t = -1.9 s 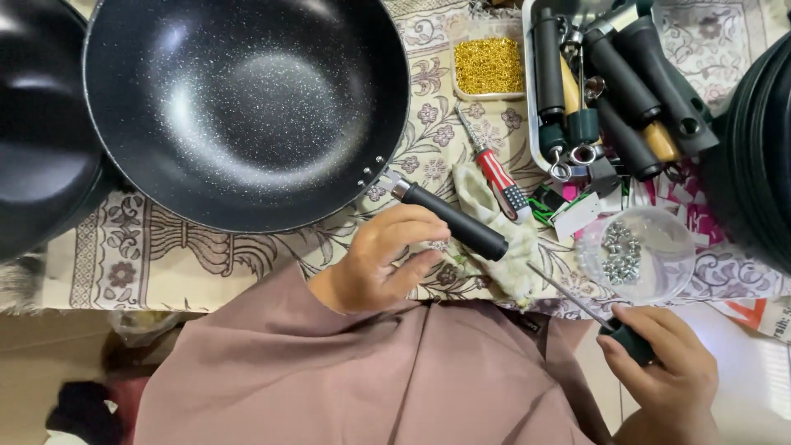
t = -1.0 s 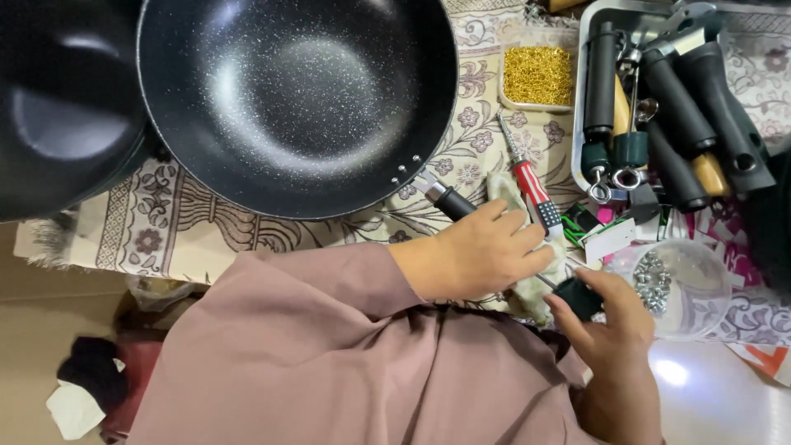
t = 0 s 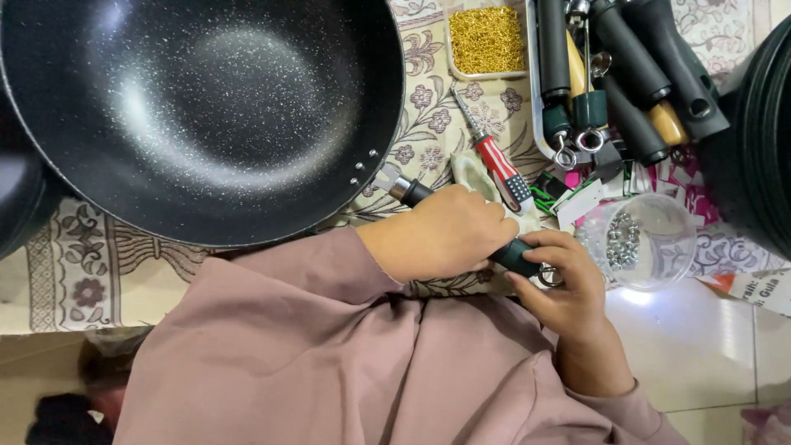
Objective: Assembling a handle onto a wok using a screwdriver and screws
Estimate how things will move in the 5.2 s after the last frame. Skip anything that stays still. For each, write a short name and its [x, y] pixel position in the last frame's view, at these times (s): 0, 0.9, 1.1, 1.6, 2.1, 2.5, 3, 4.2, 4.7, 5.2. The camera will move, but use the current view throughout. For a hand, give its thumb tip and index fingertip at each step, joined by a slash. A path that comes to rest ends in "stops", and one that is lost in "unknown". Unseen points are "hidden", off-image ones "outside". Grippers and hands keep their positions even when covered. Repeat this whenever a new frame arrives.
black speckled wok: [205, 106] [217, 111] [218, 112] [221, 110] [226, 108] [225, 108] [228, 109] [232, 108] [235, 109] [238, 109]
left hand: [480, 256]/[495, 229] [496, 266]/[501, 235] stops
right hand: [506, 274]/[527, 253] [539, 283]/[545, 273] [539, 270]/[540, 264] [530, 277]/[556, 256] [527, 278]/[538, 262] [535, 266]/[534, 263] [540, 278]/[548, 270] [553, 267]/[533, 278] [541, 282]/[545, 265] [533, 290]/[565, 260]

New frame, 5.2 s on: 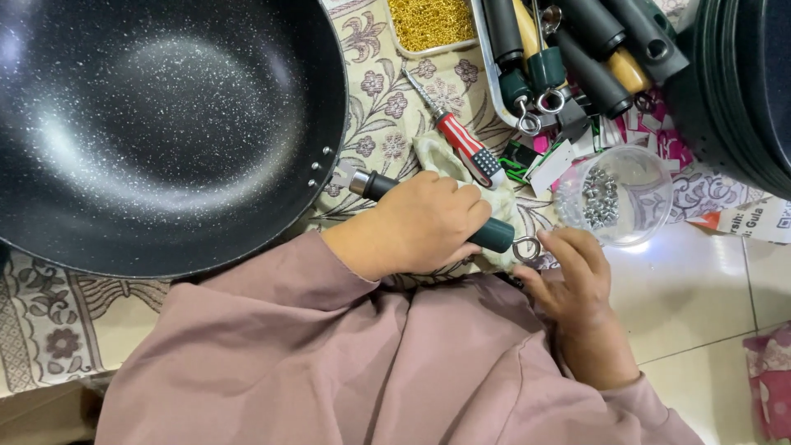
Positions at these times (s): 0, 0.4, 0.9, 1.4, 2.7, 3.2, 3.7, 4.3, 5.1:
black speckled wok: [162, 127] [162, 127] [166, 126] [164, 127] [165, 129] [165, 128] [167, 129] [159, 131] [150, 144]
left hand: [474, 248]/[472, 211] [475, 249]/[472, 212] [475, 249]/[471, 212] [476, 249]/[472, 211] [473, 249]/[469, 211] [475, 247]/[470, 211] [473, 246]/[467, 210] [475, 247]/[468, 210] [411, 207]/[389, 141]
right hand: [516, 264]/[543, 228] [536, 238]/[521, 250] [521, 260]/[529, 240] [528, 260]/[535, 225] [528, 244]/[524, 229] [526, 252]/[529, 240] [532, 227]/[515, 247] [515, 248]/[511, 231] [497, 238]/[500, 228]

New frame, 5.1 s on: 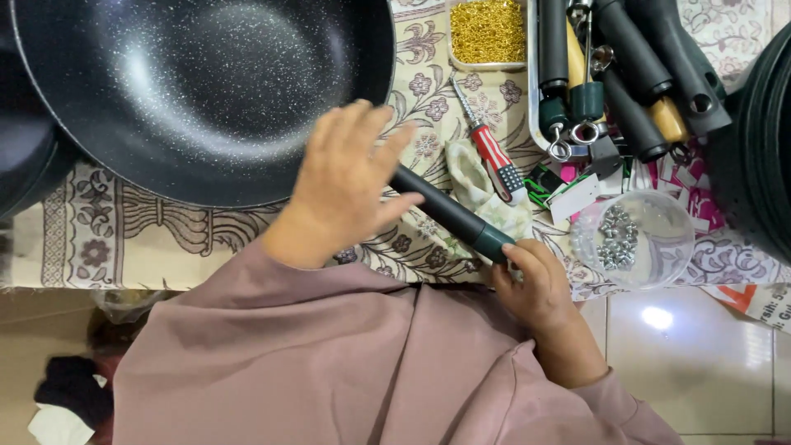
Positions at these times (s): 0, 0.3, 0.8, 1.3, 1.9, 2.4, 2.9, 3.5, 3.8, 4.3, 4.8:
black speckled wok: [204, 87] [205, 92] [210, 99] [203, 104] [196, 106] [195, 104] [192, 104] [199, 104] stops
black cylindrical handle grip: [435, 205] [433, 202] [435, 222] [435, 222] [426, 224] [425, 224] [424, 224] [422, 225] [414, 220] stops
eye bolt with dark green end cap: [497, 246] [497, 244] [498, 268] [502, 272] [488, 272] [490, 275] [486, 275] [477, 275] [477, 282] stops
left hand: [422, 196]/[414, 126] [399, 202]/[390, 131] [408, 224]/[397, 158] [396, 225]/[393, 158] [388, 226]/[380, 169] [384, 228]/[381, 159] [384, 227]/[383, 161] [403, 239]/[397, 167] [450, 303]/[487, 251] [464, 287]/[466, 249] [460, 294]/[465, 250]
right hand: [500, 251]/[504, 240] [497, 251]/[509, 239] [491, 286]/[513, 254] [494, 283]/[517, 246] [489, 278]/[488, 260] [476, 291]/[503, 247] [478, 283]/[491, 256] [487, 269]/[476, 276] [493, 266]/[475, 279] [509, 302]/[482, 255] [505, 293]/[488, 299]

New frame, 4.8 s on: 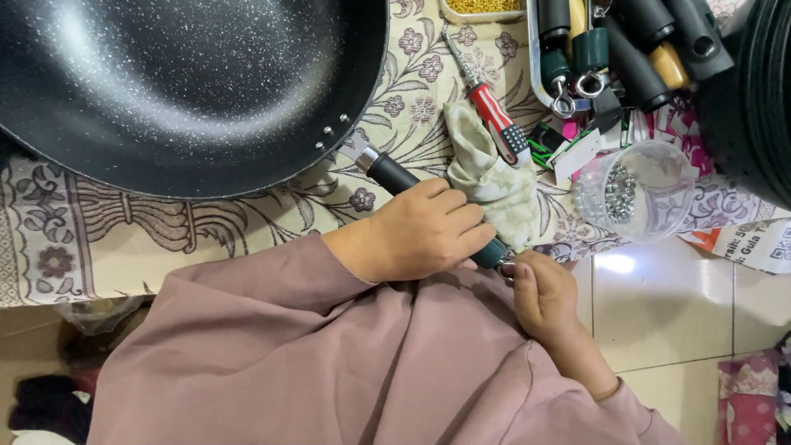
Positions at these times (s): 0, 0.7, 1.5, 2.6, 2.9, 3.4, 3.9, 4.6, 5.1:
black speckled wok: [183, 84] [191, 85] [193, 86] [191, 86] [189, 83] [192, 81] [189, 82] [180, 77] [172, 73]
black cylindrical handle grip: [424, 203] [422, 201] [420, 199] [418, 198] [417, 196] [420, 194] [420, 193] [416, 188] [417, 184]
eye bolt with dark green end cap: [494, 257] [490, 255] [489, 255] [488, 250] [486, 249] [490, 248] [489, 244] [485, 239] [486, 233]
left hand: [487, 272]/[485, 225] [486, 268]/[483, 224] [485, 267]/[481, 223] [478, 261]/[477, 220] [479, 259]/[477, 218] [478, 261]/[478, 217] [476, 257]/[479, 216] [477, 249]/[477, 208] [479, 244]/[483, 204]
right hand: [522, 264]/[502, 270] [511, 269]/[505, 262] [517, 261]/[502, 275] [494, 275]/[508, 255] [511, 266]/[501, 252] [505, 286]/[524, 259] [515, 274]/[510, 259] [514, 239]/[498, 262] [508, 248]/[511, 236]

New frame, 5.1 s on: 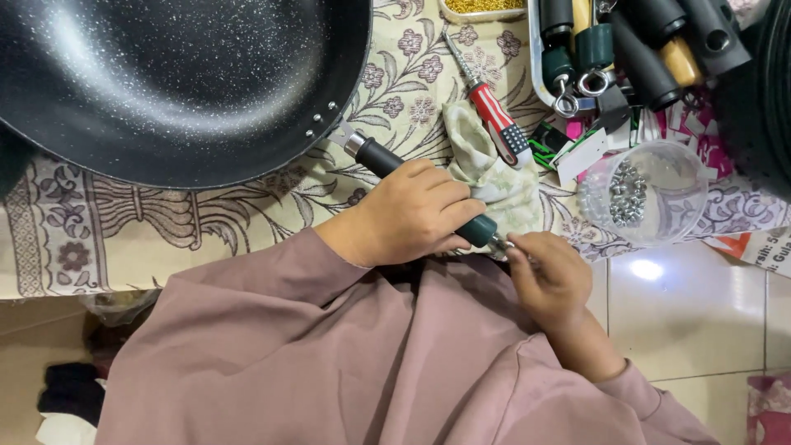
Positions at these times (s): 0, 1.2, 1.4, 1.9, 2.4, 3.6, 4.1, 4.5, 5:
black speckled wok: [174, 78] [182, 71] [182, 63] [173, 48] [183, 48] [197, 53] [194, 57] stops
black cylindrical handle grip: [413, 184] [447, 172] [452, 166] [461, 171] [454, 167] [448, 164] stops
eye bolt with dark green end cap: [484, 234] [529, 209] [535, 203] [540, 208] [537, 207] [529, 205] stops
left hand: [475, 244]/[478, 203] [420, 193]/[405, 107] [436, 194]/[426, 102] [514, 223]/[541, 184] [521, 218]/[534, 177] [514, 217]/[523, 176] stops
right hand: [507, 249]/[510, 236] [574, 215]/[564, 210] [581, 210]/[566, 207] [585, 209]/[569, 201] [546, 235]/[559, 202] [562, 207]/[547, 220] [555, 223]/[558, 203] [571, 198]/[550, 197] [564, 214]/[550, 213]

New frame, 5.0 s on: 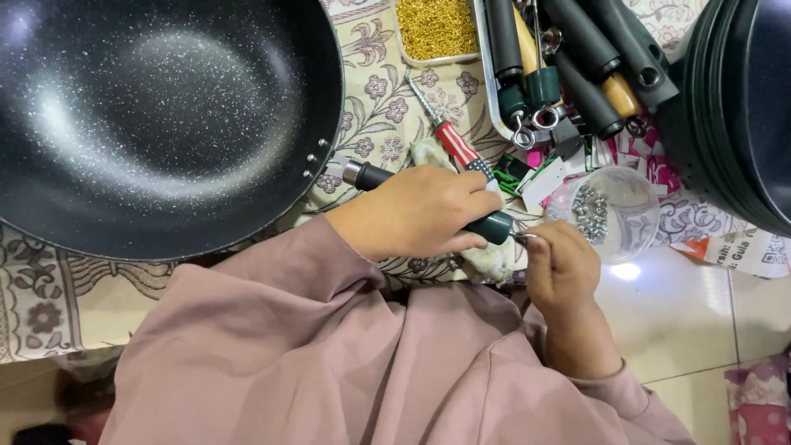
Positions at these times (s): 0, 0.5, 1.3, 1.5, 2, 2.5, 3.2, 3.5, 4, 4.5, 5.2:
black speckled wok: [161, 119] [161, 118] [168, 118] [167, 122] [165, 118] [163, 121] [160, 120] [150, 121] [134, 139] [124, 136] [131, 138]
black cylindrical handle grip: [418, 199] [415, 198] [414, 196] [413, 196] [410, 194] [412, 196] [408, 203] [405, 207] [400, 212] [393, 213] [392, 214]
eye bolt with dark green end cap: [501, 229] [498, 229] [497, 225] [496, 224] [492, 224] [494, 226] [485, 235] [481, 241] [479, 242] [471, 246] [468, 246]
left hand: [482, 245]/[489, 205] [480, 245]/[487, 205] [476, 241]/[483, 203] [477, 240]/[484, 202] [473, 240]/[479, 201] [474, 241]/[478, 203] [470, 252]/[474, 215] [465, 256]/[469, 219] [459, 257]/[467, 222] [448, 261]/[459, 225] [448, 260]/[455, 227]
right hand: [532, 238]/[520, 237] [507, 258]/[530, 214] [514, 248]/[546, 197] [515, 247]/[517, 224] [518, 220]/[512, 236] [517, 226]/[511, 233] [506, 257]/[505, 239] [512, 239]/[500, 265] [505, 256]/[500, 246] [480, 284]/[503, 236] [496, 239]/[484, 267]

